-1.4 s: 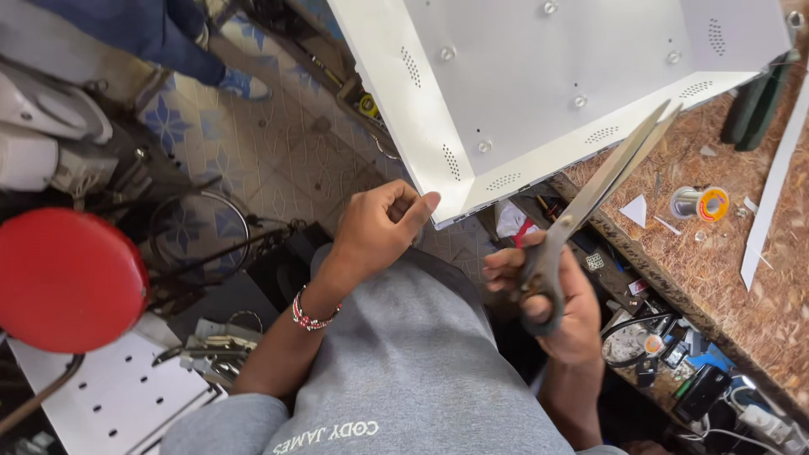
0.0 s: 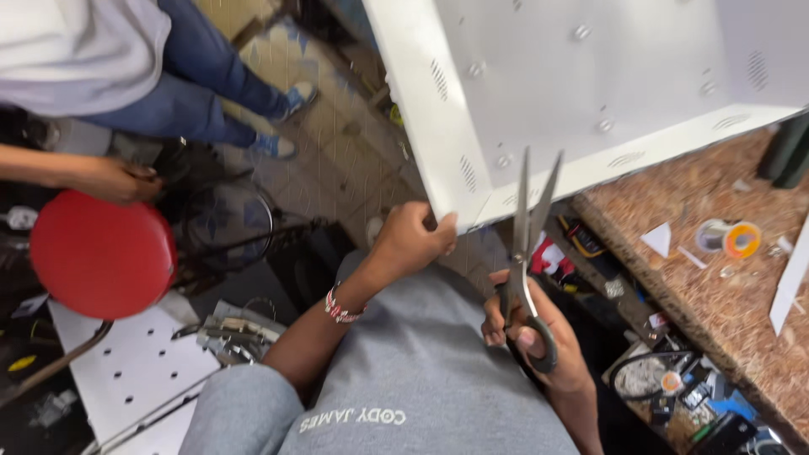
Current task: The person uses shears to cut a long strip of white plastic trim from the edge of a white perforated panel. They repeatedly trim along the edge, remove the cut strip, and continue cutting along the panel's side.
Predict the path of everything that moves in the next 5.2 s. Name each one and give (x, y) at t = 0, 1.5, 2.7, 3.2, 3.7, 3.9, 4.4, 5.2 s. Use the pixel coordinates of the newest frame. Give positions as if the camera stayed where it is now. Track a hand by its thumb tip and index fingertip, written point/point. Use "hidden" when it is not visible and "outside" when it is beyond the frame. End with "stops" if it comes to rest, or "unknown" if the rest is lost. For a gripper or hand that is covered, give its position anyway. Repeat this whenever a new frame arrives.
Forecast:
large black-handled shears: (521, 259) (495, 322) (508, 317) (477, 299) (457, 266) stops
left hand: (453, 219)/(445, 251) (442, 211)/(425, 228) (447, 218)/(431, 218) (434, 217)/(425, 222) (439, 218)/(429, 225) stops
right hand: (520, 333)/(492, 278) (544, 367)/(483, 351) (557, 372)/(495, 343) (525, 352)/(464, 324) (499, 311)/(444, 287) (495, 305)/(441, 282) (489, 309)/(442, 282) (487, 307)/(446, 285)

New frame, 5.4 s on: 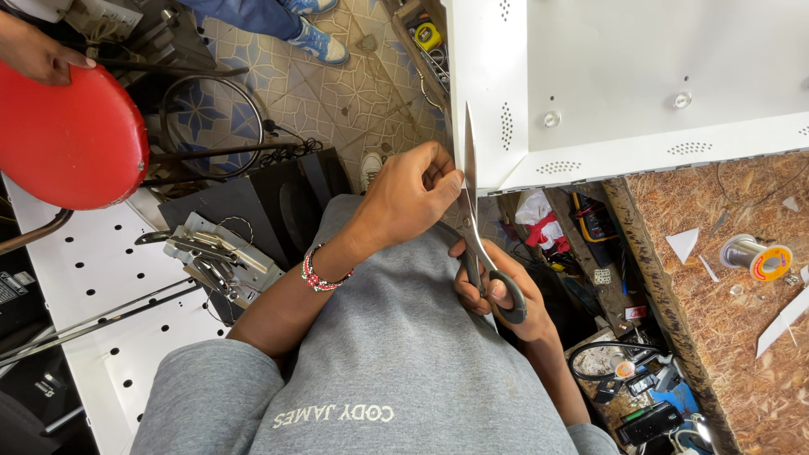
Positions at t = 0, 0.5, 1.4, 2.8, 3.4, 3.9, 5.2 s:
large black-handled shears: (468, 224) (470, 224) (472, 222) (467, 195) (464, 190) (468, 180) (523, 227)
thin white plastic trim strip: hidden hidden (461, 166) (459, 159) (457, 153) (457, 153) (455, 140)
left hand: (457, 175)/(449, 183) (457, 170)/(453, 179) (454, 140)/(448, 155) (451, 138)/(447, 157) (449, 137)/(448, 158) (450, 137)/(449, 159) (473, 174)/(460, 155)
right hand: (494, 287)/(452, 250) (491, 288)/(452, 250) (492, 288)/(456, 248) (482, 251)/(448, 216) (479, 246)/(447, 213) (489, 233)/(449, 206) (538, 305)/(494, 246)

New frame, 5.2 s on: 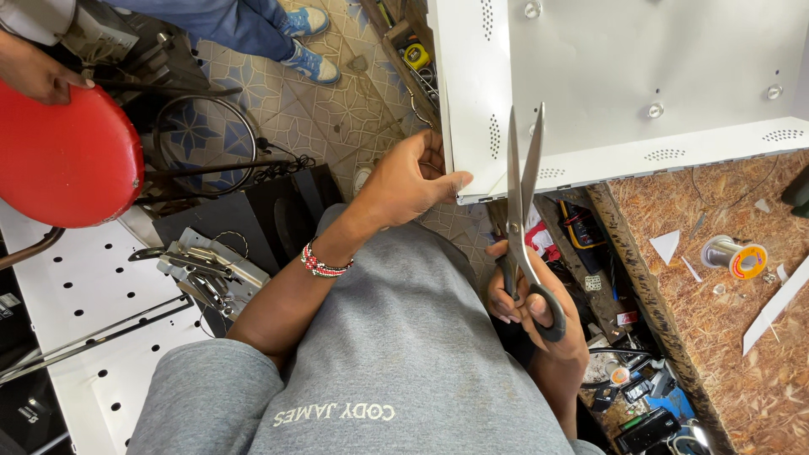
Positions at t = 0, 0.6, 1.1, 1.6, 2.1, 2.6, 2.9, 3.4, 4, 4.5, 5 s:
large black-handled shears: (516, 229) (507, 234) (501, 237) (481, 285) (487, 246) (479, 231) stops
left hand: (467, 180)/(453, 163) (467, 178)/(455, 161) (454, 123)/(446, 125) (460, 126)/(442, 145) (470, 149)/(451, 156) (473, 182)/(459, 191) (471, 184)/(461, 188) (468, 184)/(461, 188) (467, 185)/(460, 188) (465, 154)/(453, 173) (464, 149)/(452, 177)
right hand: (533, 302)/(489, 248) (524, 303)/(479, 252) (519, 308)/(478, 253) (538, 344)/(465, 320) (539, 310)/(467, 270) (514, 292)/(456, 253) (508, 295)/(454, 253) (506, 295)/(454, 254) (512, 295)/(454, 256) (522, 292)/(458, 259) (525, 291)/(459, 259)

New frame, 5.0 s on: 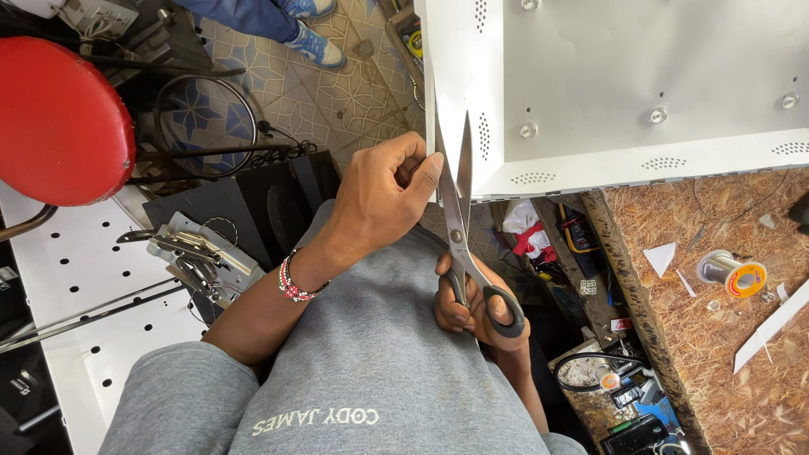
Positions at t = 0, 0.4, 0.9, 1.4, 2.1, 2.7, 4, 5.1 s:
large black-handled shears: (456, 236) (452, 225) (449, 228) (450, 225) (455, 205) (455, 206) (464, 190) (459, 186)
thin white plastic trim strip: (431, 147) (427, 142) (427, 141) (427, 137) (431, 135) (432, 135) (435, 120) (433, 131)
left hand: (440, 152)/(429, 180) (432, 148)/(422, 179) (432, 147)/(421, 180) (432, 148)/(418, 182) (434, 148)/(425, 179) (435, 150)/(424, 180) (439, 144)/(413, 176) (436, 144)/(425, 162)
right hand: (497, 305)/(436, 265) (494, 288)/(432, 254) (487, 289)/(430, 259) (487, 287)/(433, 254) (498, 271)/(435, 231) (490, 274)/(438, 240) (493, 248)/(445, 216) (492, 244)/(439, 208)

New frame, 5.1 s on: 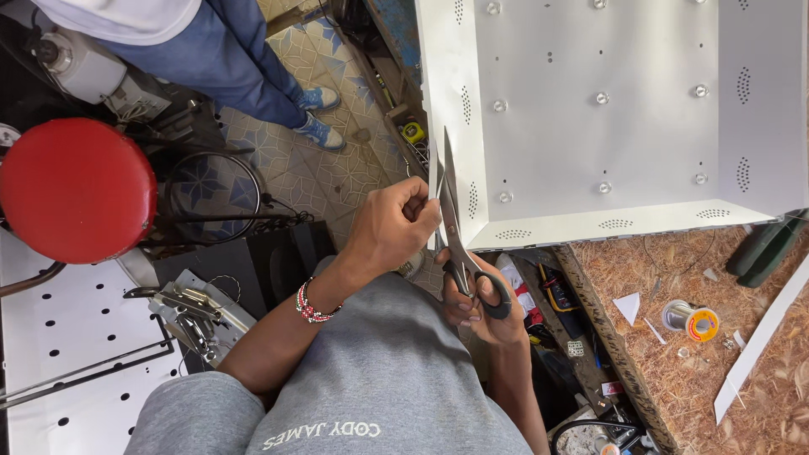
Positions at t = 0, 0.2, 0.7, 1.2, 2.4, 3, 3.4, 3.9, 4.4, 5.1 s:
large black-handled shears: (454, 236) (454, 237) (451, 235) (455, 221) (515, 278) (510, 274) (518, 254) (493, 199) (485, 188) (485, 222)
thin white plastic trim strip: (434, 192) (434, 192) (432, 193) (432, 191) (425, 200) (425, 201) (425, 198) (422, 179) (431, 176) (419, 168)
left hand: (436, 202)/(427, 216) (437, 202)/(429, 217) (434, 199)/(428, 217) (429, 199)/(424, 216) (441, 209)/(428, 197) (439, 178)/(422, 171) (426, 176)/(420, 179) (430, 137)/(417, 140) (438, 133)/(428, 144) (441, 136)/(428, 149)
right hand: (483, 282)/(438, 256) (481, 283)/(439, 257) (478, 285)/(440, 256) (487, 270)/(440, 245) (530, 356)/(485, 293) (519, 351)/(482, 289) (530, 330)/(488, 269) (506, 259)/(466, 219) (517, 237)/(461, 221) (544, 255)/(471, 261)

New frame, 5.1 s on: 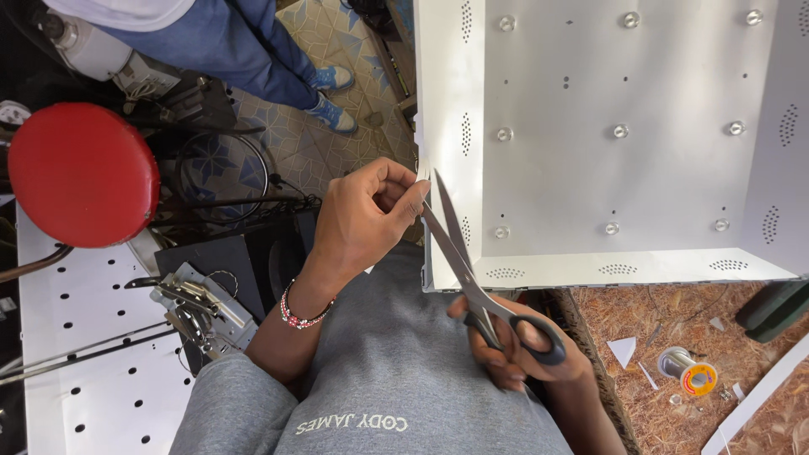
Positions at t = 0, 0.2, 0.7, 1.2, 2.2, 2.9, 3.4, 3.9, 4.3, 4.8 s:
large black-handled shears: (468, 279) (453, 240) (437, 202) (441, 203) (442, 193) (437, 197) (434, 194) (429, 186) stops
thin white plastic trim strip: (402, 217) (409, 227) (440, 224) (440, 222) (444, 217) (440, 216) (439, 215) (436, 209) (431, 203) (439, 195)
left hand: (427, 186)/(414, 196) (427, 186)/(421, 194) (431, 183)/(421, 199) (418, 127)/(418, 149) (423, 123)/(419, 156) (416, 125)/(416, 158) (413, 127)/(414, 159) (416, 127)/(412, 160) (407, 101)/(407, 140) (414, 102)/(410, 140)
right hand: (523, 332)/(452, 315) (499, 281)/(433, 263) (461, 247)/(426, 215) (460, 253)/(419, 229) (471, 242)/(422, 228) (454, 246)/(417, 229) (456, 242)/(420, 224) (447, 231)/(411, 219) (442, 234)/(412, 222) (445, 224)/(410, 211)

